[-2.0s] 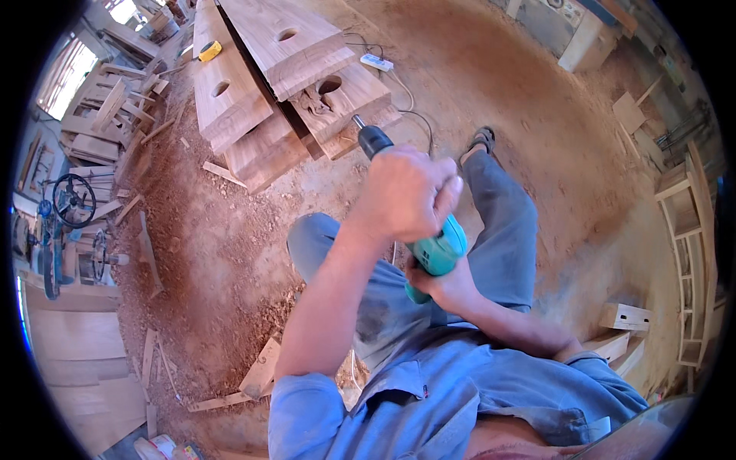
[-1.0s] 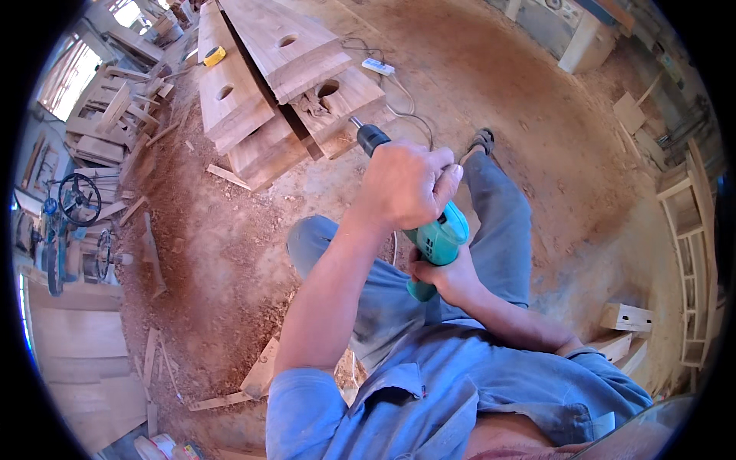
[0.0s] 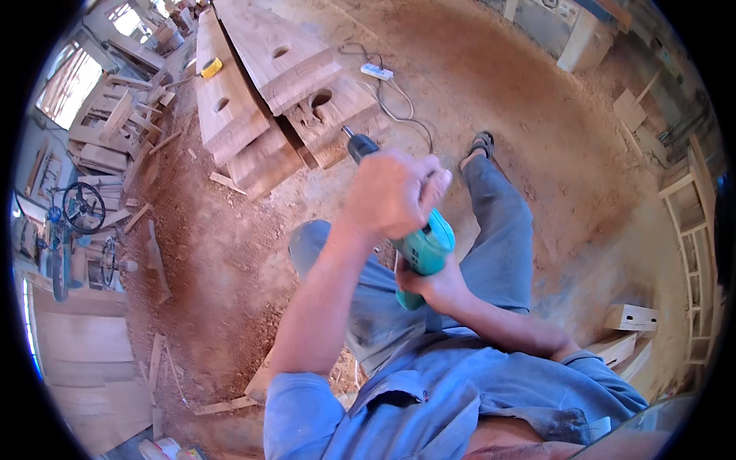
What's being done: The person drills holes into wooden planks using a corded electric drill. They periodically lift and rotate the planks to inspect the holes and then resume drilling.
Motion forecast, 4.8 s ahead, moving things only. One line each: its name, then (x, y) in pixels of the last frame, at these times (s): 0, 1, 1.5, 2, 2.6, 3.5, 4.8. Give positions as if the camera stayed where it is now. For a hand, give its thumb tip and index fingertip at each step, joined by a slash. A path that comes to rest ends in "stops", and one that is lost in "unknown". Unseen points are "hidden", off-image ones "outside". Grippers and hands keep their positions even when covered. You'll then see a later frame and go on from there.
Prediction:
teal corded electric drill: (416, 233) (416, 242) (438, 272) (427, 240) (435, 252) (423, 242) (489, 217)
left hand: (449, 192)/(431, 194) (452, 204)/(433, 206) (461, 216)/(440, 216) (456, 193)/(437, 197) (464, 202)/(443, 207) (451, 197)/(437, 198) (472, 181)/(470, 173)
right hand: (403, 282)/(402, 268) (404, 288)/(404, 277) (414, 288)/(415, 277) (414, 286)/(413, 272) (417, 298)/(419, 285) (408, 283)/(408, 267) (477, 273)/(473, 238)

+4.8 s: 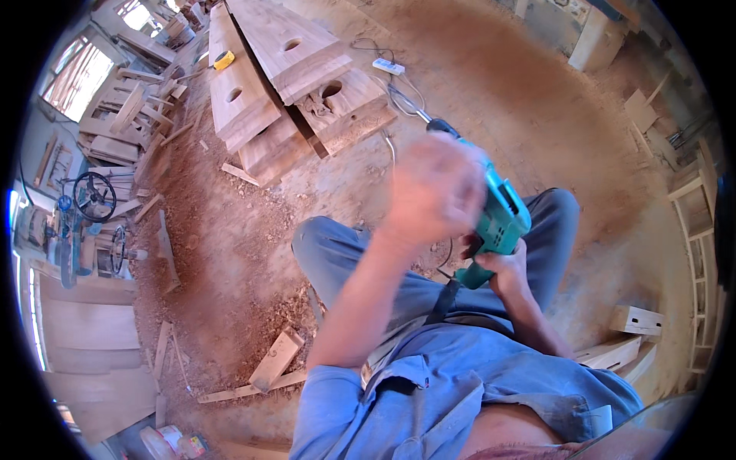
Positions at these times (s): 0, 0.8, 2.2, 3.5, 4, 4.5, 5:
teal corded electric drill: (492, 207) (489, 155) (466, 180) (472, 184) stops
wooden plank with round hole and cracked knot: (330, 83) (330, 83) (330, 83) (326, 92) (319, 88) (315, 67) (339, 107)
smooth wooden plank with round hole: (275, 25) (312, 25) hidden hidden (293, 48) (286, 31) (286, 20)
left hand: (473, 169)/(471, 161) (301, 46)/(297, 42) unknown
right hand: (480, 263)/(477, 229) (489, 179)/(479, 165) (472, 189)/(469, 192) (385, 95)/(380, 112) (378, 97)/(374, 109) (364, 114)/(369, 85) (368, 101)/(368, 96)

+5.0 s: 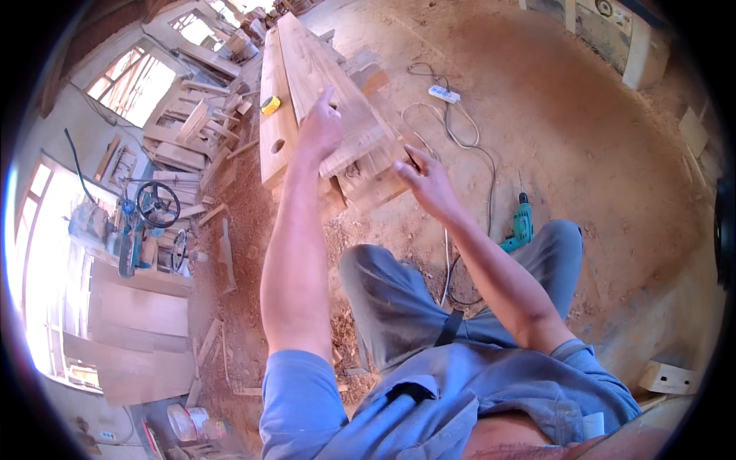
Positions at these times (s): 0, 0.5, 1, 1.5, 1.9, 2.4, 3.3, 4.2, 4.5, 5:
teal corded electric drill: (522, 224) (522, 224) (522, 224) (522, 224) (521, 226) (524, 218) (569, 223) (443, 297) (438, 283) (424, 274)
wooden plank with round hole and cracked knot: (370, 170) (395, 164) (363, 160) stops
smooth wooden plank with round hole: (316, 80) (312, 96) (308, 86) (337, 96) (346, 119) (353, 124) (312, 98) stops
left hand: (331, 113)/(329, 89) (352, 121)/(351, 100) (339, 107)/(323, 93) (368, 144)/(344, 114) (367, 144)/(341, 112) (374, 133)/(352, 107) (512, 253)/(494, 222) (458, 248)/(470, 244) (447, 236)/(461, 236) (441, 236)/(456, 236)
right hand: (399, 163)/(403, 153) (437, 153)/(425, 151) (426, 147)/(420, 144) (504, 267)/(503, 270) (505, 252)/(505, 256) (529, 229)/(523, 228) (568, 307)/(561, 283) (467, 336)/(473, 305) (465, 326)/(469, 301) (463, 328)/(464, 304)

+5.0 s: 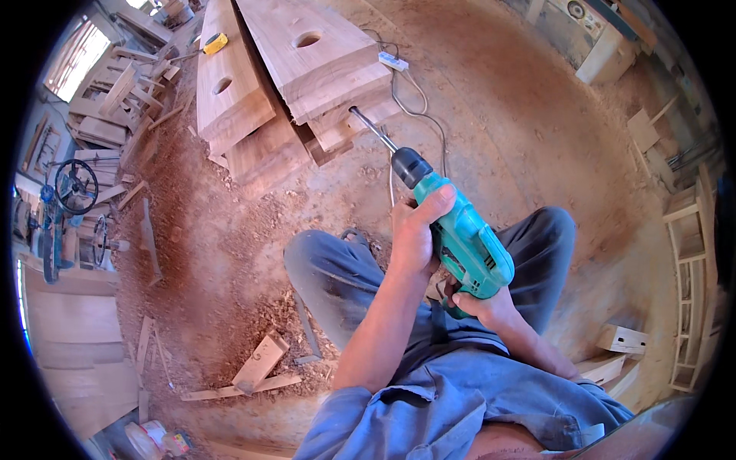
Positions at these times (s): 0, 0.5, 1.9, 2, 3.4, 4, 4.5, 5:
teal corded electric drill: (462, 232) (403, 229) (407, 257) (409, 266) (536, 320) (488, 254) (423, 242) (495, 333)
left hand: (443, 190)/(451, 193) (421, 188)/(431, 192) (410, 178)/(412, 185) (413, 183)/(414, 188) (471, 220)/(470, 218) (439, 195)/(450, 197) (400, 171)/(411, 176) (454, 224)/(455, 224)
right hand: (454, 299)/(452, 272) (428, 302)/(425, 287) (403, 296)/(400, 281) (404, 299)/(401, 284) (457, 319)/(460, 296) (446, 302)/(449, 279) (405, 281)/(406, 267) (439, 320)/(438, 297)

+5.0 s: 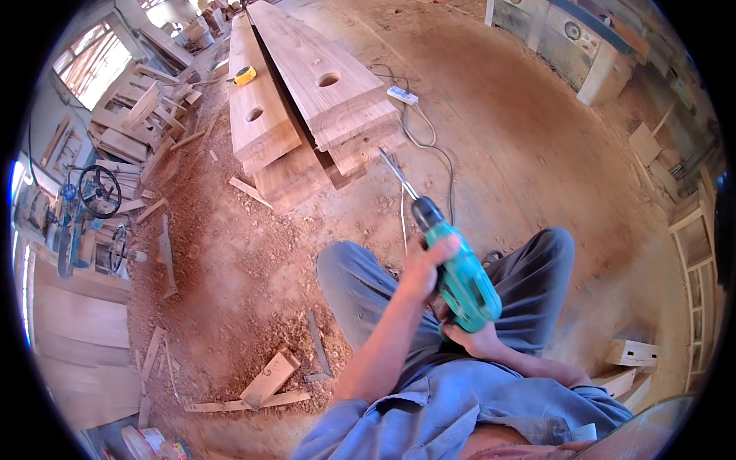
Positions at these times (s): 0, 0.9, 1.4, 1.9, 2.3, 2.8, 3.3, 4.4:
teal corded electric drill: (462, 276) (448, 254) (441, 250) (436, 245) stops
left hand: (454, 236)/(456, 238) (392, 195)/(436, 199) (386, 192)/(430, 199) (383, 186)/(424, 195) (384, 186)/(423, 196) (385, 183)/(423, 194) (390, 177)/(425, 193) (397, 176)/(420, 193)
right hand: (444, 329)/(443, 308) (443, 322)/(443, 298) (435, 316)/(439, 298) (429, 314)/(432, 294) (429, 311)/(431, 294) (426, 311)/(430, 292) (428, 313)/(431, 300) (418, 305)/(416, 286)

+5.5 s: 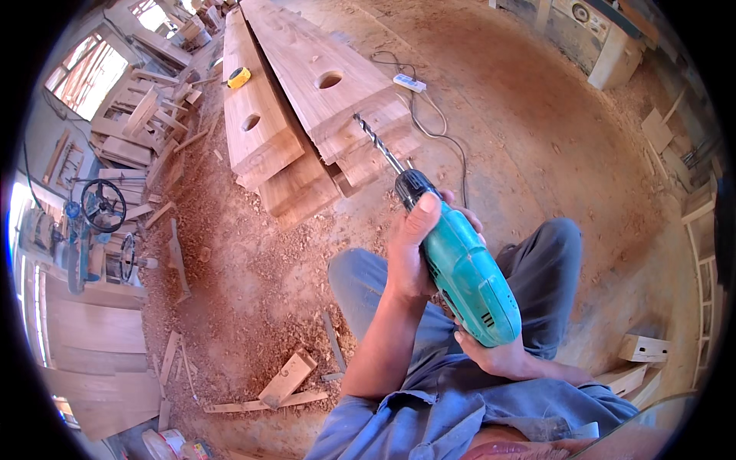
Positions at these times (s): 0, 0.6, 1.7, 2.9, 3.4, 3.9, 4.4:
left hand: (416, 192)/(450, 196) (416, 195)/(452, 184) (433, 227)/(460, 209) (438, 218)/(456, 221) (437, 215)/(456, 219) (438, 207)/(454, 214) (441, 204)/(457, 211)
right hand: (454, 335)/(460, 311) (464, 342)/(467, 308) (458, 342)/(463, 312) (445, 334)/(449, 321) (446, 333)/(447, 318) (450, 328)/(453, 312) (453, 323)/(455, 297)

